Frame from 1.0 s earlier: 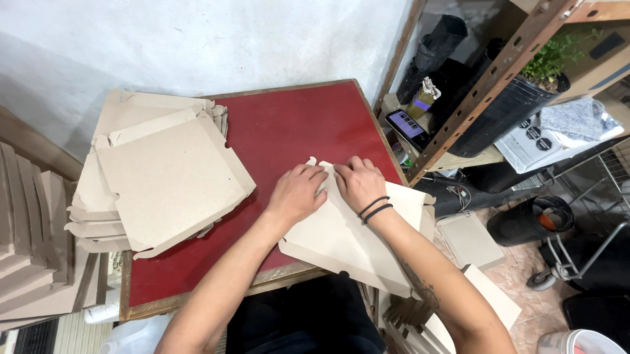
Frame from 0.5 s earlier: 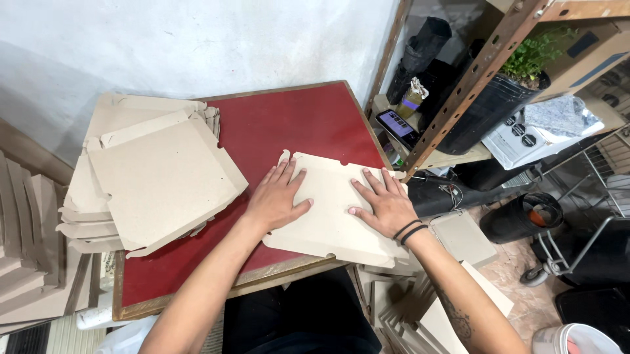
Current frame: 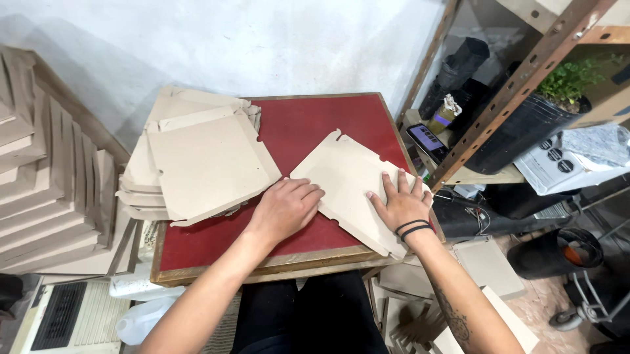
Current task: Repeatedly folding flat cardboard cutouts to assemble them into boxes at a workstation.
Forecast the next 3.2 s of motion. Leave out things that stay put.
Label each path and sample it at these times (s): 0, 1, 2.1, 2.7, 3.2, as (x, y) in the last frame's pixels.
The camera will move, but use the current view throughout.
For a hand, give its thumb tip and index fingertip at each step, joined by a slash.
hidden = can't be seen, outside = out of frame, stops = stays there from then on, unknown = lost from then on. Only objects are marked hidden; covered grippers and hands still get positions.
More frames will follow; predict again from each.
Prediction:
flat cardboard box cutout: (356, 192) (320, 169) hidden hidden hidden
flat cardboard box cutout: (212, 167) (323, 184) (310, 164) (188, 157) (201, 152)
stack of cardboard cutouts: (187, 155) (187, 155) (187, 155) (192, 168) (207, 168)
left hand: (314, 202)/(316, 193) (339, 228)/(344, 210) (264, 160)/(262, 138) (142, 151)/(135, 140) (160, 171)/(152, 162)
right hand: (371, 193)/(383, 175) (386, 171)/(381, 172) (351, 173)/(357, 171) (235, 160)/(247, 145) (248, 162)/(256, 148)

